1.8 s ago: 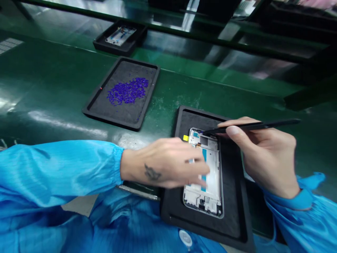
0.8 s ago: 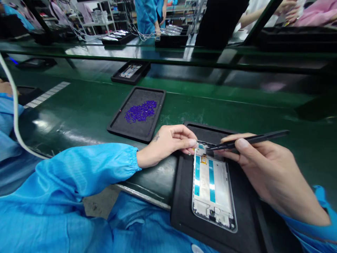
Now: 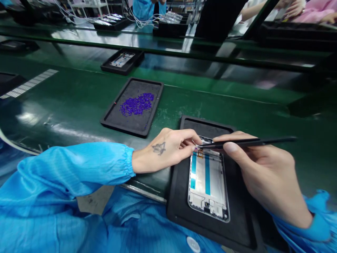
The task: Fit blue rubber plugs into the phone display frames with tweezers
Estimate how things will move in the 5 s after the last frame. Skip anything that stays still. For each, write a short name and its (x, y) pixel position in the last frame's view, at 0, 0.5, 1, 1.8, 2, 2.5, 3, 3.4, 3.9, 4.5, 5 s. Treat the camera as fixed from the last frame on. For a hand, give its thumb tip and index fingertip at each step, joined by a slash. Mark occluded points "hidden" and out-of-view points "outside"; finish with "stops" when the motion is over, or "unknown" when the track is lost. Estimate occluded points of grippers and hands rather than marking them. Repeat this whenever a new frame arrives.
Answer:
black tweezers: (246, 143) (257, 141) (245, 144) (246, 145) (254, 144) (256, 149) (258, 151) (241, 130) (236, 128) (238, 133) (240, 131)
phone display frame: (208, 179) (208, 179) (208, 179) (208, 179) (208, 179) (208, 179) (208, 179) (209, 178) (218, 180) (224, 185) (225, 185)
left hand: (195, 147)/(203, 146) (195, 147)/(202, 149) (196, 144)/(202, 146) (200, 150)/(199, 149) (200, 148)/(202, 147) (209, 147)/(202, 144) (207, 146)/(204, 144) (209, 227)/(216, 202) (217, 224)/(209, 206) (210, 228)/(210, 199) (214, 230)/(209, 202)
right hand: (221, 142)/(212, 141) (233, 138)/(223, 139) (224, 143)/(213, 146) (224, 143)/(213, 148) (231, 142)/(219, 144) (228, 144)/(219, 143) (231, 145)/(220, 145) (225, 128)/(219, 131) (219, 129)/(216, 130) (217, 132)/(212, 133) (219, 132)/(215, 132)

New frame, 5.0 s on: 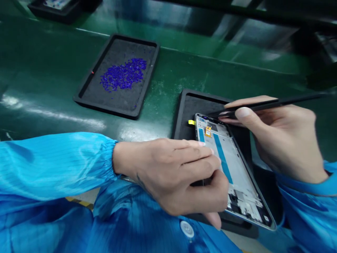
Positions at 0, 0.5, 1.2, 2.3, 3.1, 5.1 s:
black tweezers: (263, 105) (262, 107) (260, 105) (256, 109) outside (242, 196)
phone display frame: (229, 169) (229, 168) (229, 167) (228, 167) (208, 155) (172, 20)
black foam tray: (213, 160) (213, 160) (213, 160) (213, 160) (213, 166) (172, 24)
phone display frame: hidden (327, 42) (327, 42) (327, 42) (327, 42) (300, 30)
black foam tray: hidden (322, 46) (322, 46) (322, 46) (322, 46) (307, 39)
left hand: (220, 228)/(214, 193) (217, 231)/(214, 187) (218, 252)/(214, 176) (220, 243)/(214, 175) (196, 228)/(185, 203) (271, 62)/(276, 51)
right hand: (233, 107)/(225, 109) (230, 109)/(223, 108) (230, 108)/(223, 110) (228, 111)/(222, 110) (312, 74)/(288, 81) (245, 198)/(221, 183)

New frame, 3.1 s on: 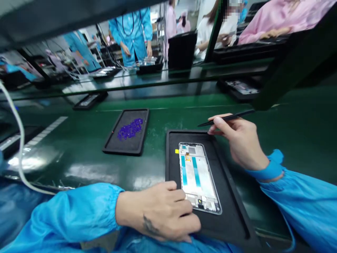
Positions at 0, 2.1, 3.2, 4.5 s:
black tweezers: (226, 118) (212, 195) hidden (211, 125)
phone display frame: (198, 176) (155, 95) stops
black foam tray: (203, 184) (155, 97) stops
phone display frame: (241, 86) (221, 90) (189, 159) (196, 167)
black foam tray: (240, 89) (226, 93) (184, 160) (196, 174)
left hand: (197, 244)/(183, 220) (216, 105)/(216, 100) (178, 206)/(173, 193) (122, 136)/(122, 139)
right hand: (211, 117)/(211, 120) (210, 194)/(199, 190) unknown

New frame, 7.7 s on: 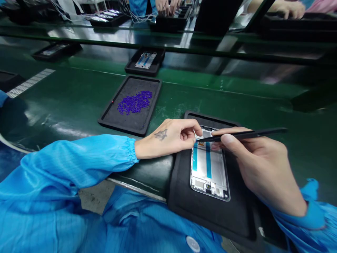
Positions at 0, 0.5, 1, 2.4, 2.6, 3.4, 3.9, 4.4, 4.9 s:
black tweezers: (241, 135) (240, 135) (251, 118) (233, 124) (241, 121) (234, 124) (234, 125) (243, 120) (270, 109)
phone display frame: (209, 164) (209, 164) (211, 162) (220, 168) (221, 168) (215, 166) (214, 165) (210, 165) (247, 182)
black foam tray: (213, 174) (213, 174) (213, 174) (213, 174) (213, 174) (213, 174) (213, 174) (213, 174) (226, 183)
left hand: (192, 139)/(203, 138) (193, 139)/(203, 138) (208, 205)/(206, 185) (222, 212)/(214, 177) (221, 213)/(214, 177) (222, 219)/(216, 177) (222, 222)/(216, 178) (211, 205)/(209, 183) (209, 242)/(194, 215)
right hand: (219, 134)/(212, 134) (219, 135)/(212, 135) (233, 116)/(228, 118) (217, 126)/(212, 128) (223, 123)/(217, 124) (217, 125)/(210, 129) (216, 126)/(211, 130) (223, 120)/(219, 120) (253, 105)/(243, 107)

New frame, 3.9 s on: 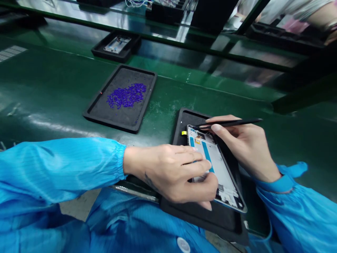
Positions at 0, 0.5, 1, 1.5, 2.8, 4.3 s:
black tweezers: (229, 124) (237, 119) (262, 109) (336, 155) (222, 118) (220, 128)
phone display frame: (213, 167) (208, 166) (259, 191) (246, 121) (204, 42) (204, 42)
black foam tray: (205, 171) (205, 171) (215, 179) (226, 122) (206, 48) (206, 48)
left hand: (214, 221)/(209, 176) (203, 203)/(201, 180) (200, 238)/(185, 213) (194, 143)/(186, 135) (182, 161)/(182, 160) (180, 157)/(184, 160)
right hand: (211, 124)/(205, 128) (218, 119)/(214, 118) (248, 104)/(237, 106) (297, 142)/(296, 132) (211, 115)/(205, 115) (204, 129)/(202, 135)

